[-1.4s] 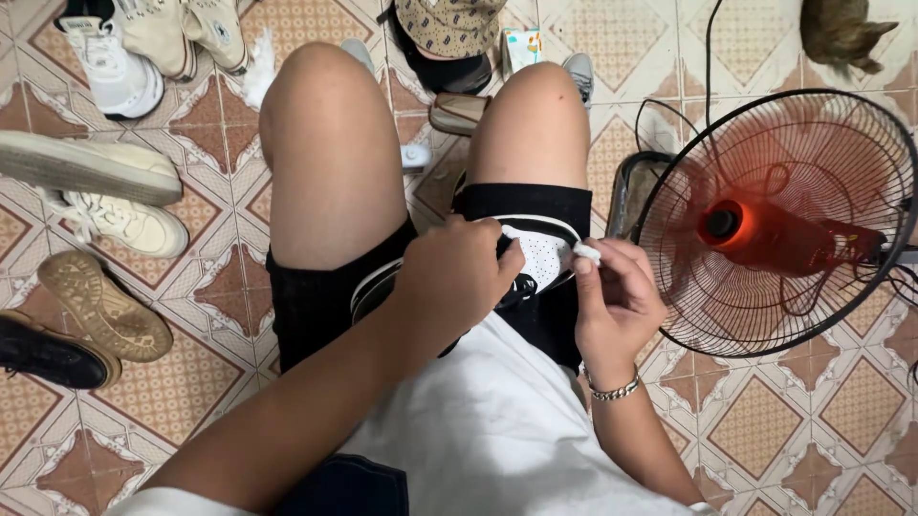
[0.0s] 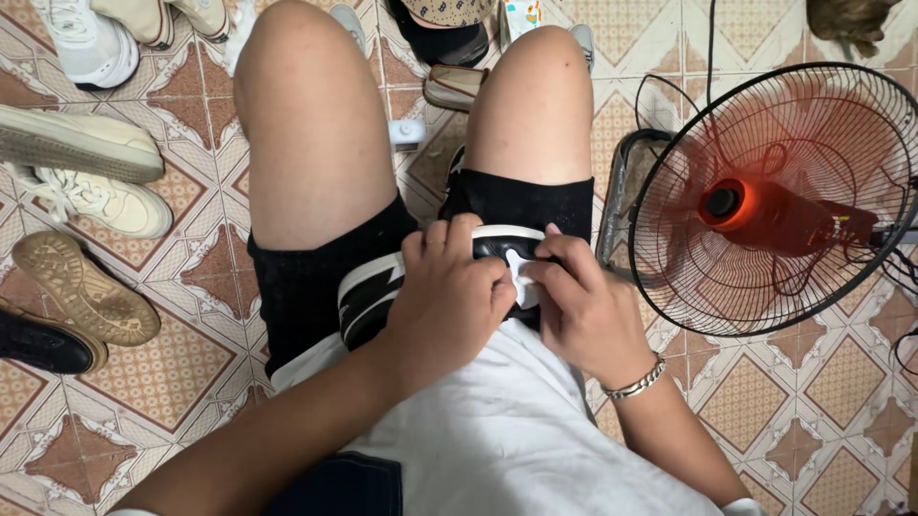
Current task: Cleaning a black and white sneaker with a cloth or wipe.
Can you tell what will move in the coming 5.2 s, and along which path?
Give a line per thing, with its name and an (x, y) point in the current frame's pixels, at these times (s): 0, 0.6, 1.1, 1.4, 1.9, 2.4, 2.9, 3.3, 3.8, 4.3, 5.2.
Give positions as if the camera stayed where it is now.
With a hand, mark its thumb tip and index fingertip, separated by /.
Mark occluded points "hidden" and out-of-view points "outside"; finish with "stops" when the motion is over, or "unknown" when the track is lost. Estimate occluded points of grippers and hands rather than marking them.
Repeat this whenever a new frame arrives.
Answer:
black and white sneaker: (448, 284) (451, 281) (476, 276) (462, 270) (461, 258) (457, 267) (463, 266) (461, 265) (465, 273) (489, 285) (546, 209)
small white wipe: (522, 281) (516, 275) (613, 268) (568, 275) (514, 297) (514, 302) (526, 293) (550, 277) (587, 286) (647, 217) hidden
left hand: (515, 287)/(498, 283) (504, 258)/(492, 266) (517, 356)/(533, 300) (481, 295)/(507, 291) (466, 275)/(495, 282) (479, 280)/(493, 289) (461, 282)/(488, 292) (469, 292)/(500, 301) (477, 311)/(508, 309) (425, 309)/(489, 243) (504, 288)/(520, 180)
right hand: (544, 284)/(529, 272) (519, 265)/(517, 261) (614, 272)/(605, 267) (563, 278)/(567, 270) (523, 295)/(520, 291) (525, 302)/(520, 300) (535, 295)/(532, 291) (555, 280)/(555, 272) (585, 289)/(586, 282) (646, 218)/(652, 211) (533, 300)/(578, 219)

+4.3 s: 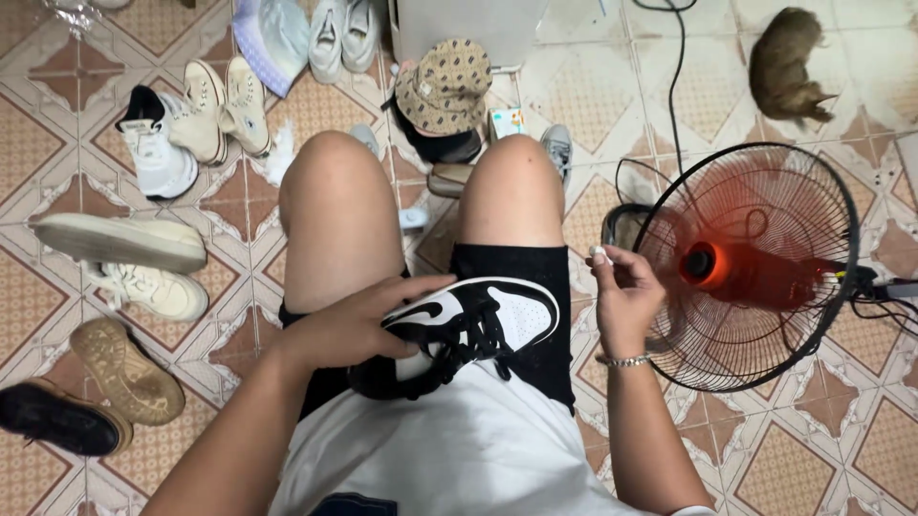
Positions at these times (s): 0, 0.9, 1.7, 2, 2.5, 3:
black and white sneaker: (456, 330) (498, 257) stops
left hand: (400, 358)/(452, 292) (471, 331)/(472, 235) (447, 293)/(453, 268) (464, 296)/(463, 290) (448, 334)/(464, 321) (432, 341)/(440, 328)
right hand: (598, 257)/(602, 250) (498, 340)/(528, 262) (506, 331)/(536, 255) (507, 323)/(526, 265) (511, 319)/(519, 275) (513, 318)/(520, 272)

